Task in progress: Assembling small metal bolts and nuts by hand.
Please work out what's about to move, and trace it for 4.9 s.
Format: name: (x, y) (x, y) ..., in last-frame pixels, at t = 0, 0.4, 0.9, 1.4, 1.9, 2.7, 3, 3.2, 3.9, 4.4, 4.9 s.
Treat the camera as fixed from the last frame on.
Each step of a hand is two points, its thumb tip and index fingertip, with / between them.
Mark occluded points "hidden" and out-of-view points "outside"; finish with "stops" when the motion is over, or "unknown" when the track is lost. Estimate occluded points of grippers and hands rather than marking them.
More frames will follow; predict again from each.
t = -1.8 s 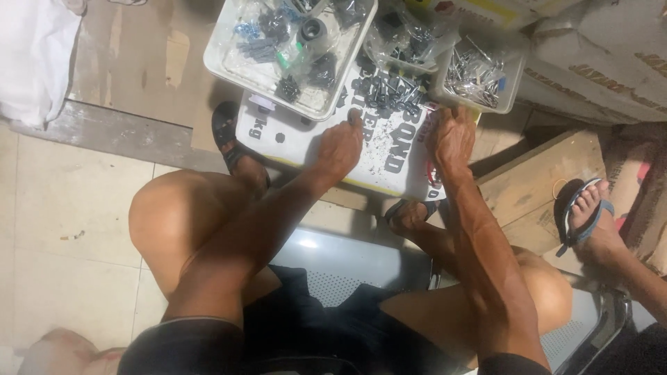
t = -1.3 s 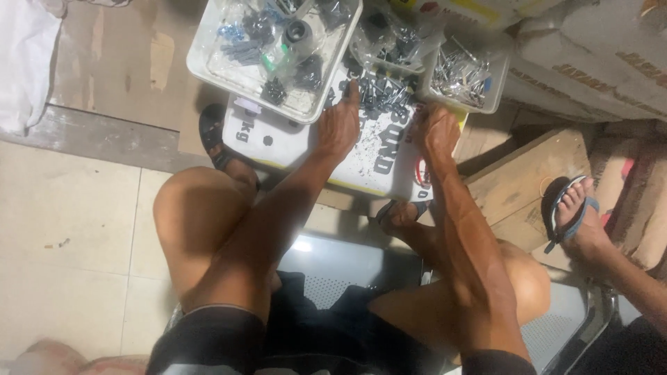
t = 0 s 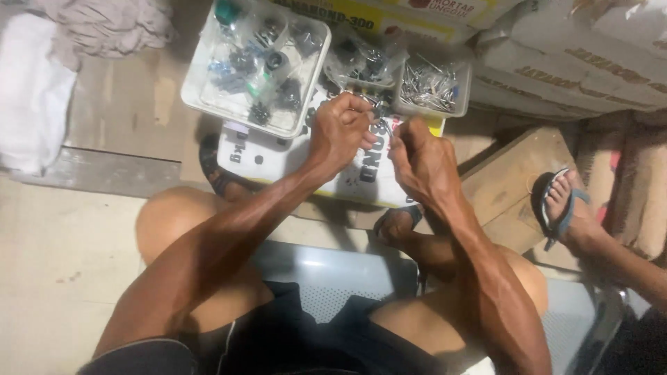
small metal bolt: (392, 130) (385, 120) (384, 105) (385, 123) hidden hidden hidden hidden hidden hidden hidden
small metal bolt: hidden hidden hidden hidden hidden (391, 137) (393, 116) (385, 117) (376, 108) (375, 137) hidden
left hand: (367, 117)/(372, 110) (377, 116)/(383, 115) (381, 101)/(388, 97) (377, 131)/(388, 126) (350, 164)/(352, 165) (365, 142)/(368, 141) (379, 125)/(382, 129) (368, 121)/(366, 134) (370, 108)/(369, 98) (358, 111)/(364, 114) (350, 136)/(349, 135)
right hand: (400, 145)/(399, 143) (397, 132)/(394, 137) (390, 113)/(386, 108) (384, 124)/(391, 117) (396, 138)/(395, 127) (395, 143)/(394, 141) (404, 118)/(394, 110) (395, 115)/(393, 112) (379, 115)/(381, 109) (373, 134)/(376, 126) (400, 144)/(396, 136)

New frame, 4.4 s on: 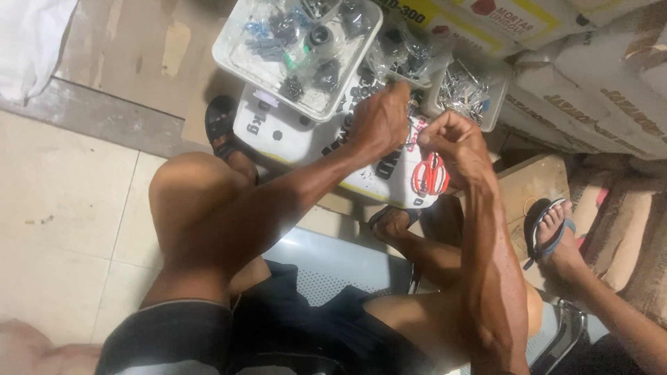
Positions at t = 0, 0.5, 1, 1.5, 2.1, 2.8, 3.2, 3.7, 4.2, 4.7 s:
small metal bolt: hidden hidden (416, 143) (434, 133) (434, 129) (438, 120) (422, 140) hidden hidden hidden
left hand: (401, 106)/(406, 110) (377, 128)/(375, 127) (398, 128)/(403, 111) (420, 131)/(424, 139) (422, 130)/(425, 136) (431, 119)/(433, 112) (414, 129)/(409, 135) (373, 130)/(372, 134) (369, 125)/(368, 132) (386, 125)/(388, 119)
right hand: (417, 134)/(421, 126) (420, 144)/(418, 136) (417, 146)/(416, 138) (439, 139)/(441, 129) (441, 136)/(440, 125) (442, 125)/(454, 121) (423, 146)/(427, 139) (418, 148)/(417, 147) (409, 129)/(406, 119) (414, 131)/(415, 126)

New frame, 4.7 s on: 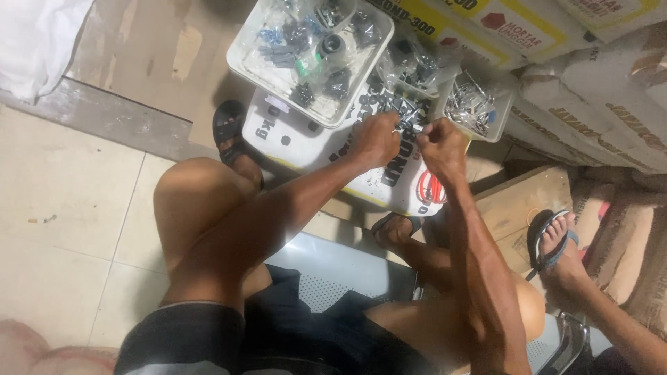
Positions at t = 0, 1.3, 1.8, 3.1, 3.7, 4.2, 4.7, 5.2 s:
small metal bolt: (420, 132) (436, 137) (444, 132) hidden hidden hidden hidden hidden
small metal bolt: hidden hidden hidden hidden (411, 119) (466, 130) (442, 135) (440, 134)
left hand: (393, 133)/(395, 128) (424, 140)/(421, 144) (434, 125)/(430, 119) (391, 110)/(390, 121) (403, 110)/(405, 109) (438, 142)/(434, 151) (425, 139)/(422, 144) (435, 127)/(438, 126)
right hand: (420, 140)/(422, 135) (441, 148)/(442, 139) (446, 142)/(449, 132) (421, 137)/(421, 133) (413, 127)/(414, 117) (476, 140)/(477, 127) (446, 141)/(445, 134) (437, 142)/(440, 129)

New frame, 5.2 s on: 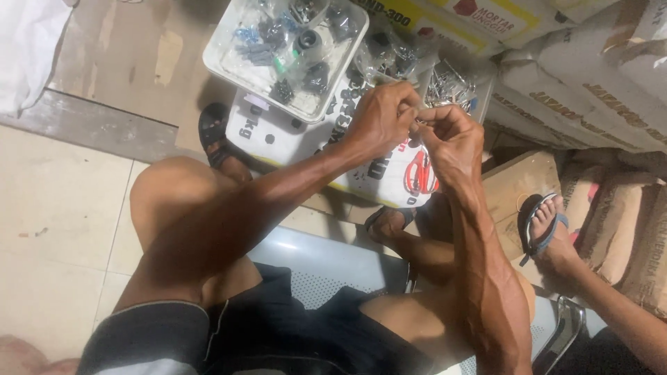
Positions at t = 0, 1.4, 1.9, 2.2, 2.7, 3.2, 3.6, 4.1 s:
small metal bolt: hidden hidden (451, 117) (446, 114) (428, 116) (414, 129) hidden hidden
left hand: (414, 113)/(417, 112) (375, 116)/(375, 114) (443, 111)/(445, 107) (442, 105)/(442, 111) (420, 111)/(425, 114) (389, 122)/(393, 125) (367, 124)/(364, 119) (382, 94)/(385, 97)
right hand: (415, 127)/(417, 114) (400, 132)/(404, 123) (453, 121)/(447, 117) (451, 116)/(454, 110) (427, 119)/(428, 110) (418, 136)/(422, 127) (411, 137)/(413, 134) (395, 127)/(394, 121)

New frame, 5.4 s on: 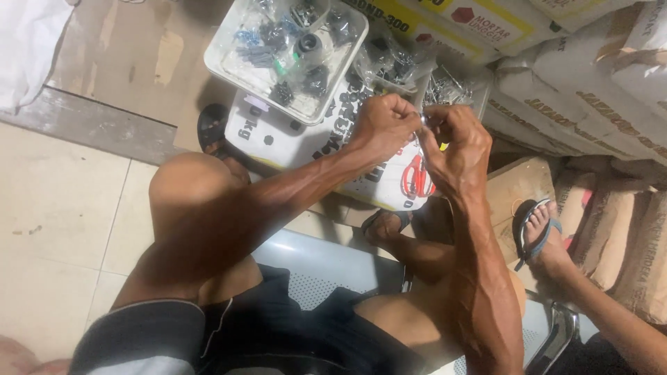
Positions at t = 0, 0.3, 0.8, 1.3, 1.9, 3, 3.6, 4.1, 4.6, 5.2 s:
small metal bolt: (422, 117) (417, 134) hidden hidden hidden hidden hidden hidden hidden hidden
small metal bolt: hidden hidden hidden hidden (416, 109) (429, 107) hidden hidden hidden hidden
left hand: (420, 120)/(416, 121) (405, 120)/(406, 122) (378, 98)/(383, 104) (400, 79)/(408, 77) (401, 110)/(405, 105) (422, 101)/(418, 93) (371, 121)/(372, 125) (405, 77)/(413, 76) (400, 74)/(409, 74) (417, 124)/(424, 132)
right hand: (429, 124)/(427, 116) (425, 139)/(427, 139) (401, 148)/(405, 139) (370, 111)/(376, 109) (420, 114)/(421, 98) (429, 110)/(432, 106) (408, 138)/(406, 134) (396, 124)/(401, 115) (381, 117)/(387, 108) (459, 138)/(451, 123)

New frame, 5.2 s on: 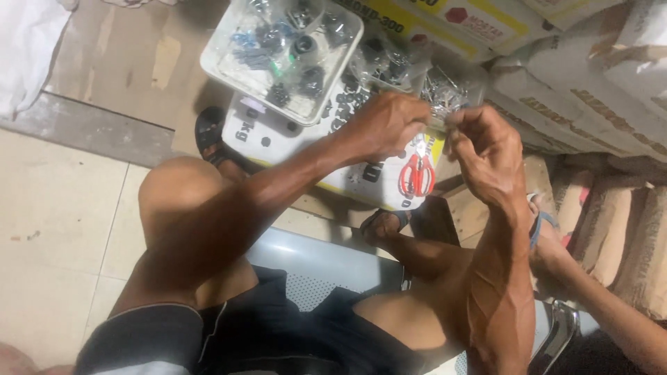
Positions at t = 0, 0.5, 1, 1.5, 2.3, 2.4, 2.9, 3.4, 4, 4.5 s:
small metal bolt: (443, 123) (437, 122) (428, 109) (419, 129) hidden hidden hidden hidden hidden hidden
small metal bolt: hidden hidden hidden hidden hidden hidden hidden (435, 117) (411, 129) (414, 125)
left hand: (415, 123)/(423, 131) (413, 119)/(411, 132) (418, 96)/(417, 93) (410, 116)/(410, 119) (397, 71)/(400, 73) (392, 51)/(392, 58) (389, 76)/(381, 85) (416, 110)/(422, 112) (404, 128)/(403, 135) (407, 113)/(401, 123)
right hand: (457, 136)/(449, 122) (445, 127)/(447, 115) (436, 113)/(434, 108) (419, 132)/(427, 124) (395, 120)/(391, 135) (386, 125)/(378, 108) (382, 124)/(380, 130) (440, 121)/(438, 113) (411, 134)/(412, 124) (410, 127)/(420, 122)

